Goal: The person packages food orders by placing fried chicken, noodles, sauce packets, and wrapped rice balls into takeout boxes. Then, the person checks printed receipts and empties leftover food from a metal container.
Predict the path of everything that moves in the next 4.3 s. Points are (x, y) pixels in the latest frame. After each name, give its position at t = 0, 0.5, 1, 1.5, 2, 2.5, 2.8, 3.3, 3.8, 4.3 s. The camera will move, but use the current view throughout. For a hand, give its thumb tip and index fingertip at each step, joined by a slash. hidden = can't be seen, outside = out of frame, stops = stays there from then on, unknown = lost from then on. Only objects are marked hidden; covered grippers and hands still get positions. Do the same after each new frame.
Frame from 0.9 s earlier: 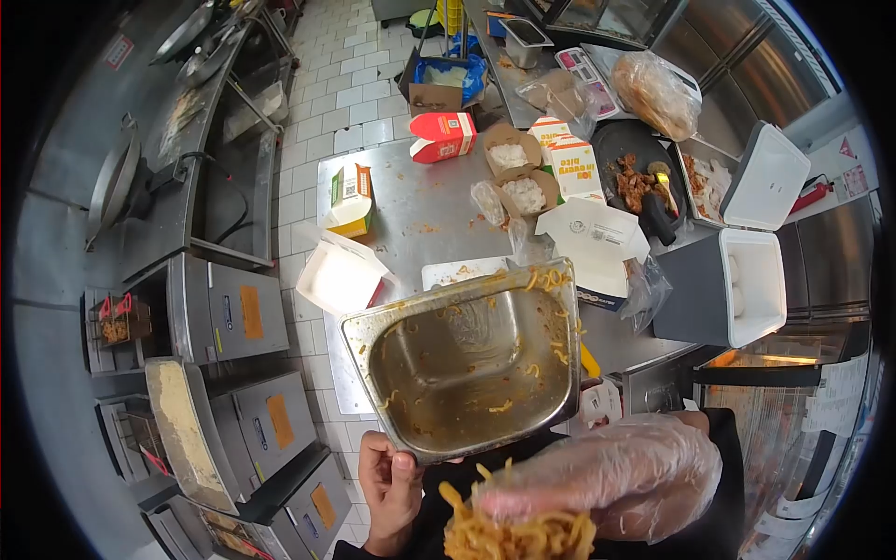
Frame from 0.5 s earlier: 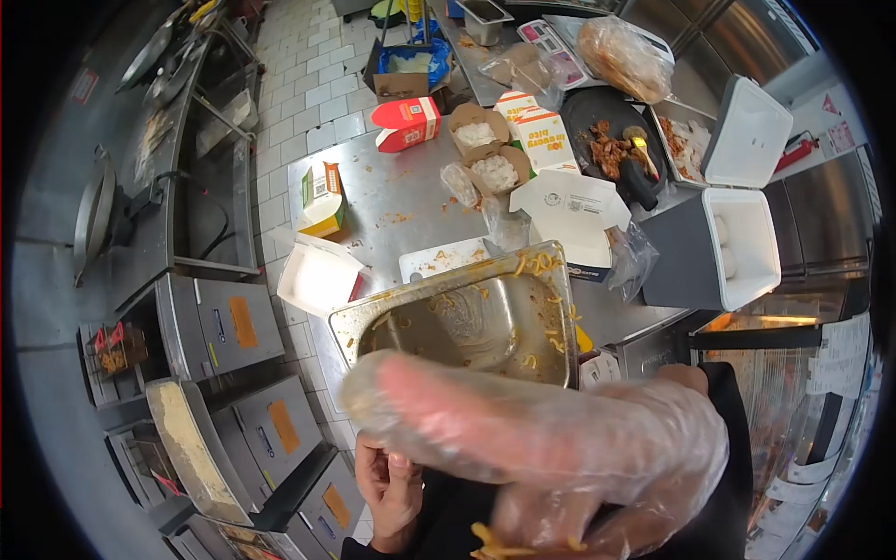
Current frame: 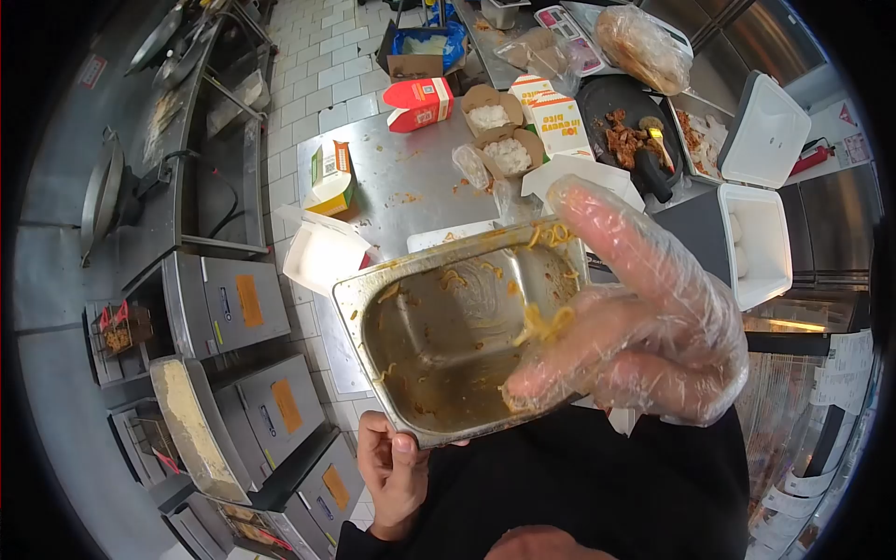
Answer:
stainless steel food container: (459, 333) (471, 315) (504, 307) (441, 294) (459, 264) (443, 238) (443, 238) (443, 238) (443, 238) (432, 236)
metal tongs: hidden hidden hidden hidden (549, 274) (549, 274) (549, 274) (549, 274) (549, 274) (527, 263)
left hand: (399, 439)/(401, 427) (430, 393)/(437, 390) (468, 376)/(465, 378) (422, 364)/(427, 361) (427, 314)/(431, 315) (466, 331)/(476, 334) (549, 288)/(533, 251) (513, 284)/(507, 256) (521, 309)/(512, 305) (416, 287)/(421, 293)
right hand: (618, 350)/(566, 284) (514, 287)/(497, 272) (476, 314)/(462, 307) (533, 354)/(499, 322) (678, 353)/(646, 300) (549, 189)/(528, 178) (512, 219)/(507, 198) (527, 266)/(524, 249) (613, 223)/(612, 213) (554, 278)/(551, 266)

